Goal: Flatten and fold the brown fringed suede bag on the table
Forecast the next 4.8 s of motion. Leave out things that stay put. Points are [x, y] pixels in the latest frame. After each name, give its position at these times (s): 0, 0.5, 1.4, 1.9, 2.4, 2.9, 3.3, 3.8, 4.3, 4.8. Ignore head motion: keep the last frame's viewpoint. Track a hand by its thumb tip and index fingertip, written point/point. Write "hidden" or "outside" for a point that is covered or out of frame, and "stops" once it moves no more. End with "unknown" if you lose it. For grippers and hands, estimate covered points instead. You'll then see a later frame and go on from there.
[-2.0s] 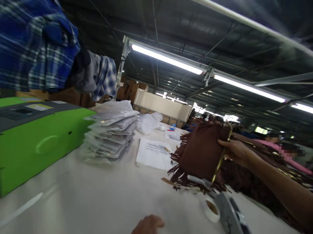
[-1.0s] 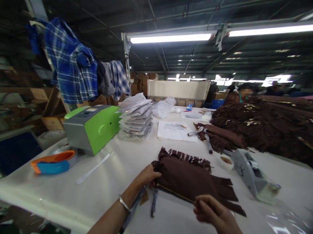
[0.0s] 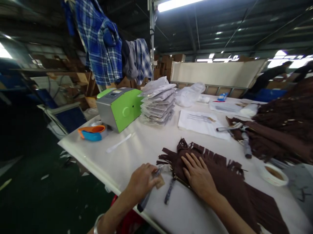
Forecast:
brown fringed suede bag: [210, 182] [206, 179] [210, 184] [217, 183] [220, 180] [220, 183] [220, 182] [222, 184] [221, 187] [219, 187]
left hand: [157, 177]/[157, 171] [155, 190]/[158, 185] [156, 178]/[160, 171] [198, 200]/[192, 166] [185, 162]/[188, 157] [184, 146]/[185, 146] [213, 175]/[214, 167] [212, 170]/[217, 167] [217, 166]/[219, 164] [218, 175]/[204, 155]
right hand: [186, 168]/[182, 158] [180, 163]/[179, 159] [182, 159]/[179, 157] [207, 175]/[203, 178] [196, 171]/[191, 162] [198, 172]/[192, 163] [220, 167]/[213, 160] [220, 164]/[212, 161] [229, 165]/[218, 161] [228, 164]/[218, 162]

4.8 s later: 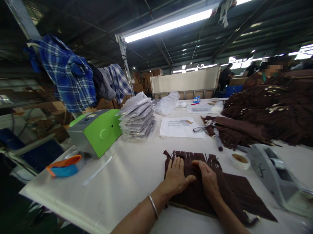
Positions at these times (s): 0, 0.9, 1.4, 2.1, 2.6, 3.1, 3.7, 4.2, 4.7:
left hand: [195, 177]/[183, 160] [181, 174]/[184, 168] [168, 188]/[170, 191] [192, 212]/[188, 188] [193, 215]/[182, 178] [174, 191]/[176, 177] [174, 190]/[175, 191] [178, 180]/[181, 176] [195, 183]/[187, 164]

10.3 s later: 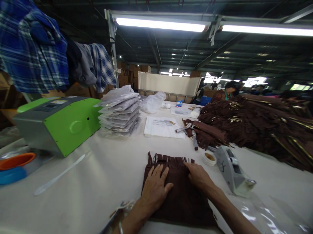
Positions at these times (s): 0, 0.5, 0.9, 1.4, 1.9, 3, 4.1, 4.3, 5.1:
brown fringed suede bag: [175, 192] [175, 192] [172, 192] [171, 192] [173, 190] [171, 188] [171, 195] [171, 195] [172, 199]
left hand: [172, 184]/[169, 168] [173, 185]/[169, 168] [173, 187]/[174, 172] [165, 186]/[159, 167] [150, 162]/[150, 159] [170, 163]/[170, 160] [148, 167]/[156, 165] [148, 174]/[156, 175] [145, 174]/[151, 175]
right hand: [192, 172]/[185, 166] [188, 175]/[184, 170] [174, 183]/[174, 172] [180, 186]/[183, 173] [194, 169]/[192, 163] [172, 162]/[172, 161] [169, 166]/[166, 166] [172, 178]/[168, 179] [168, 186]/[164, 192]

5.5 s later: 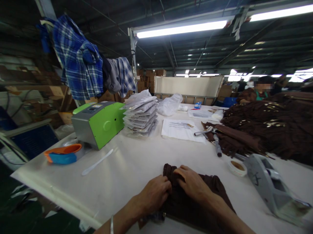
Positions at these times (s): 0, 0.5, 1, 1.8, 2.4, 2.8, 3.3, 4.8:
left hand: [165, 194]/[169, 196] [168, 169]/[165, 169] [169, 167]/[165, 171] [168, 187]/[172, 185] [165, 175]/[173, 174] [179, 174]/[185, 174] [199, 193]/[200, 173] [194, 173]/[189, 160]
right hand: [181, 179]/[174, 179] [174, 176]/[172, 179] [178, 180]/[174, 183] [175, 174]/[171, 168] [188, 188]/[181, 181] [211, 188]/[198, 180] [223, 212]/[216, 217] [224, 170]/[216, 165]

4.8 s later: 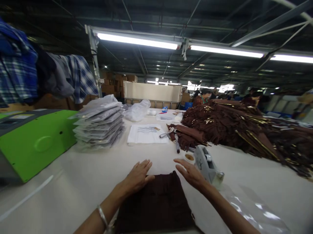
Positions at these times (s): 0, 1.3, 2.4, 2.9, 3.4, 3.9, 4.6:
left hand: [154, 178]/[152, 164] [168, 179]/[166, 165] [174, 213]/[183, 208] [154, 202]/[154, 180] [155, 210]/[153, 183] [154, 212]/[153, 184] [160, 199]/[158, 177]
right hand: [177, 167]/[173, 163] [175, 175]/[175, 171] [183, 172]/[183, 175] [166, 191]/[167, 176] [175, 189]/[170, 183] [174, 182]/[169, 183] [160, 188]/[160, 174]

